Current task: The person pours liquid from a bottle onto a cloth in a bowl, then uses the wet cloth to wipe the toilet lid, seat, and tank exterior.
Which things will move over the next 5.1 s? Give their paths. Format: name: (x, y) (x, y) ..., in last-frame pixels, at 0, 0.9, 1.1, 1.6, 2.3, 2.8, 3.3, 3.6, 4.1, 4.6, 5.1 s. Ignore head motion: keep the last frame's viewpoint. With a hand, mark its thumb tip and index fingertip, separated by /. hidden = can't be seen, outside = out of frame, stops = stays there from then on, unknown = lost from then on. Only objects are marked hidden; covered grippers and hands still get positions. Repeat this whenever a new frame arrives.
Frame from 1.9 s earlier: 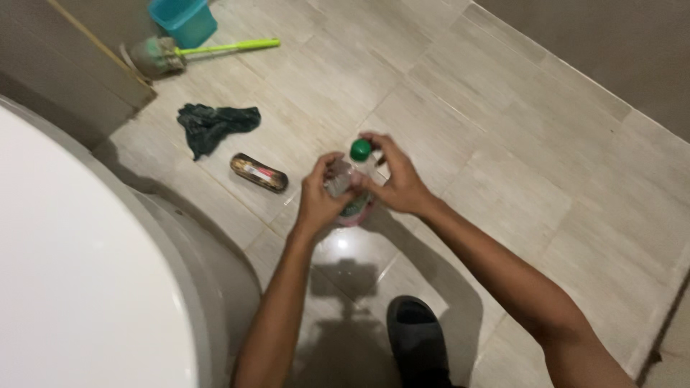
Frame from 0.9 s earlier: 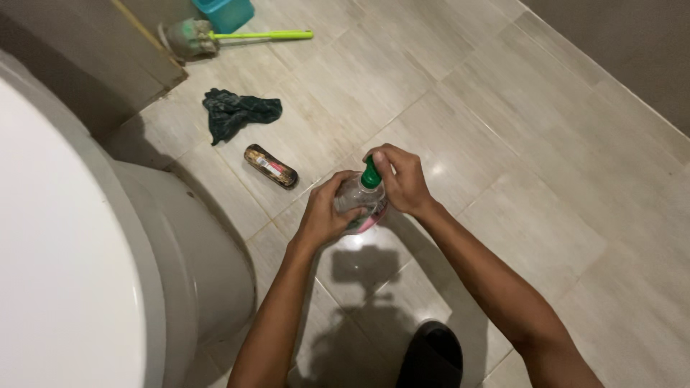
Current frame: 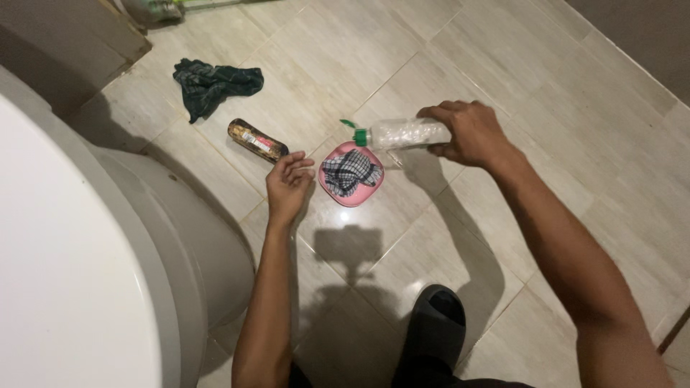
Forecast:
clear bottle with green flip cap: (408, 134) (423, 136) (423, 136) (425, 138) (425, 140) (403, 119) (354, 99) (343, 102) stops
black and white checkered cloth: (350, 172) (350, 172) (350, 172) (350, 172) (350, 172) (350, 172) (343, 181) (350, 170) (349, 164) (364, 143) (360, 145)
left hand: (312, 172)/(303, 153) (324, 194)/(319, 183) (324, 196)/(319, 185) (324, 200)/(319, 188) (326, 199)/(321, 187) (331, 202)/(327, 192) (341, 201)/(324, 179) (357, 186)/(344, 156) (341, 171)/(341, 152) (356, 167)/(355, 136) (338, 152)/(341, 143)
right hand: (433, 153)/(422, 119) (456, 125)/(441, 114) (455, 128)/(442, 117) (452, 130)/(441, 119) (451, 138)/(444, 122) (410, 147)/(415, 107) (340, 116)/(355, 89) (341, 128)/(356, 88) (361, 146)/(358, 134) (359, 137)/(350, 130) (352, 140)/(352, 142)

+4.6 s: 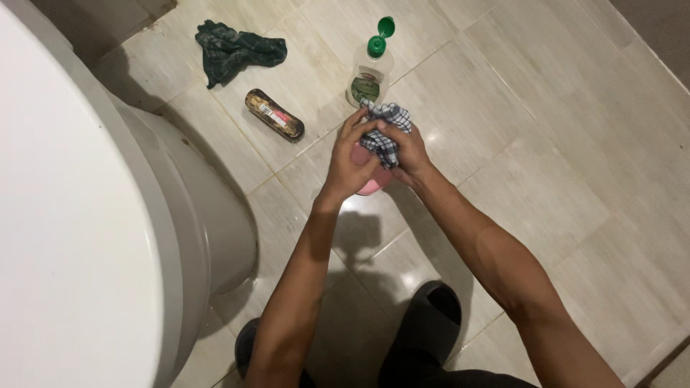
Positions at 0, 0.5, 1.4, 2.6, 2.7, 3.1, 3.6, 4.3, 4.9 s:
black and white checkered cloth: (385, 130) (380, 132) (352, 140) (409, 137) (379, 167) (369, 166) (247, 109) outside outside
left hand: (374, 155)/(378, 121) (357, 137)/(360, 128) (331, 128)/(352, 138) (331, 241)/(330, 226) (325, 243)/(329, 235) (315, 270)/(320, 241) (87, 383)/(92, 371) outside outside
right hand: (381, 123)/(372, 114) (372, 125)/(373, 128) (343, 142)/(335, 122) (369, 171)/(362, 157) (371, 177)/(362, 169) (359, 179)/(347, 153) (240, 139)/(206, 97) outside (15, 226)/outside

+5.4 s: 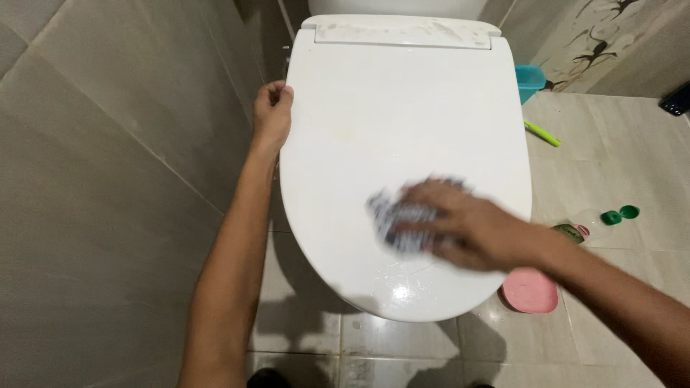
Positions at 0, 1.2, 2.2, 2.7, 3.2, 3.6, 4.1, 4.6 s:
black and white checkered cloth: (413, 218) (323, 161) (449, 261) (516, 109) (519, 126) (499, 41) (486, 48) (345, 47)
left hand: (289, 86)/(287, 82) (296, 93)/(284, 94) (297, 101)/(279, 97) (284, 109)/(267, 101) (298, 102)/(280, 104) (297, 101)/(285, 102) (307, 106)/(283, 95) (302, 108)/(281, 87)
right hand: (431, 249)/(397, 233) (320, 192)/(294, 174) (454, 311)/(423, 286) (506, 132)/(513, 90) (510, 145)/(520, 104) (498, 54)/(513, 23) (481, 68)/(486, 33) (341, 71)/(324, 37)

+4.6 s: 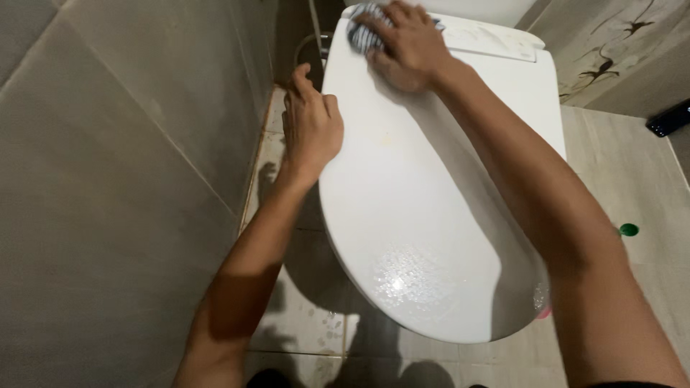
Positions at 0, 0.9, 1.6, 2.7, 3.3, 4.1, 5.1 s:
black and white checkered cloth: (379, 30) (351, 221) (506, 130) (485, 288) (541, 192) (455, 26) (432, 14)
left hand: (325, 94)/(304, 67) (289, 51)/(286, 31) (325, 91)/(307, 70) (319, 90)/(305, 68) (321, 94)/(308, 72) (333, 103)/(314, 73) (337, 105)/(315, 76)
right hand: (372, 57)/(357, 16) (358, 271)/(335, 253) (496, 158)/(486, 119) (489, 333)/(459, 295) (530, 223)/(531, 177) (442, 39)/(447, 12) (413, 14)/outside

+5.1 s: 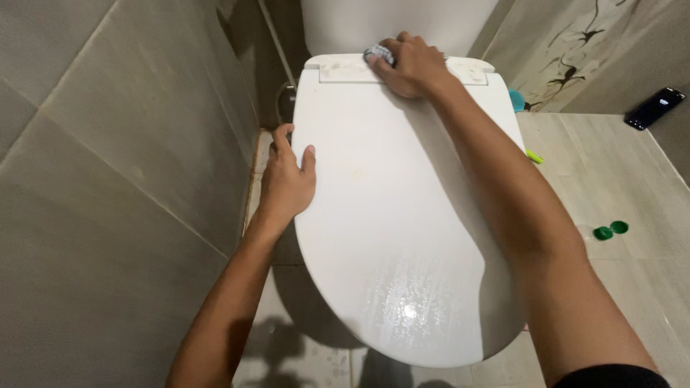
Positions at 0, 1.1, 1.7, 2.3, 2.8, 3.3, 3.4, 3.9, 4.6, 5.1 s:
black and white checkered cloth: (388, 56) (429, 268) (468, 211) (484, 169) (428, 181) (371, 247) (376, 260) (357, 195) (312, 70) (382, 60)
left hand: (311, 149)/(288, 126) (300, 145)/(281, 124) (301, 146)/(283, 125) (302, 147)/(284, 126) (291, 151)/(286, 125) (289, 152)/(287, 128) (290, 152)/(287, 128) (284, 156)/(284, 133) (290, 154)/(285, 132) (292, 153)/(285, 131)
right hand: (371, 60)/(383, 42) (428, 311)/(397, 264) (456, 238)/(442, 196) (470, 191)/(465, 160) (417, 210)/(401, 176) (377, 282)/(343, 248) (390, 295)/(357, 270) (360, 231)/(336, 200) (301, 85)/(301, 63) (367, 74)/(378, 50)

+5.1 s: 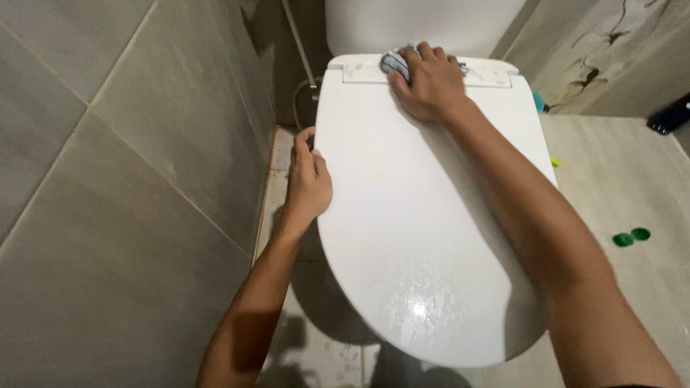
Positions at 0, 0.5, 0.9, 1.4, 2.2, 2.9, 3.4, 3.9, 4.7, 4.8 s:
black and white checkered cloth: (410, 64) (345, 87) (494, 75) (441, 294) (546, 231) (532, 154) (542, 184) (508, 333) (314, 196) (307, 169)
left hand: (318, 153)/(312, 130) (316, 151)/(315, 140) (316, 150)/(312, 138) (307, 145)/(304, 134) (297, 149)/(294, 139) (306, 147)/(302, 138) (301, 144)/(300, 134) (297, 143)/(300, 132) (271, 131)/(271, 124) (273, 130)/(272, 124)
right hand: (394, 77)/(405, 54) (333, 106)/(332, 77) (488, 84)/(501, 63) (448, 341)/(413, 292) (547, 261)/(544, 213) (525, 171)/(539, 135) (545, 206)/(549, 165) (482, 357)/(486, 334) (303, 227)/(296, 205) (290, 193)/(291, 172)

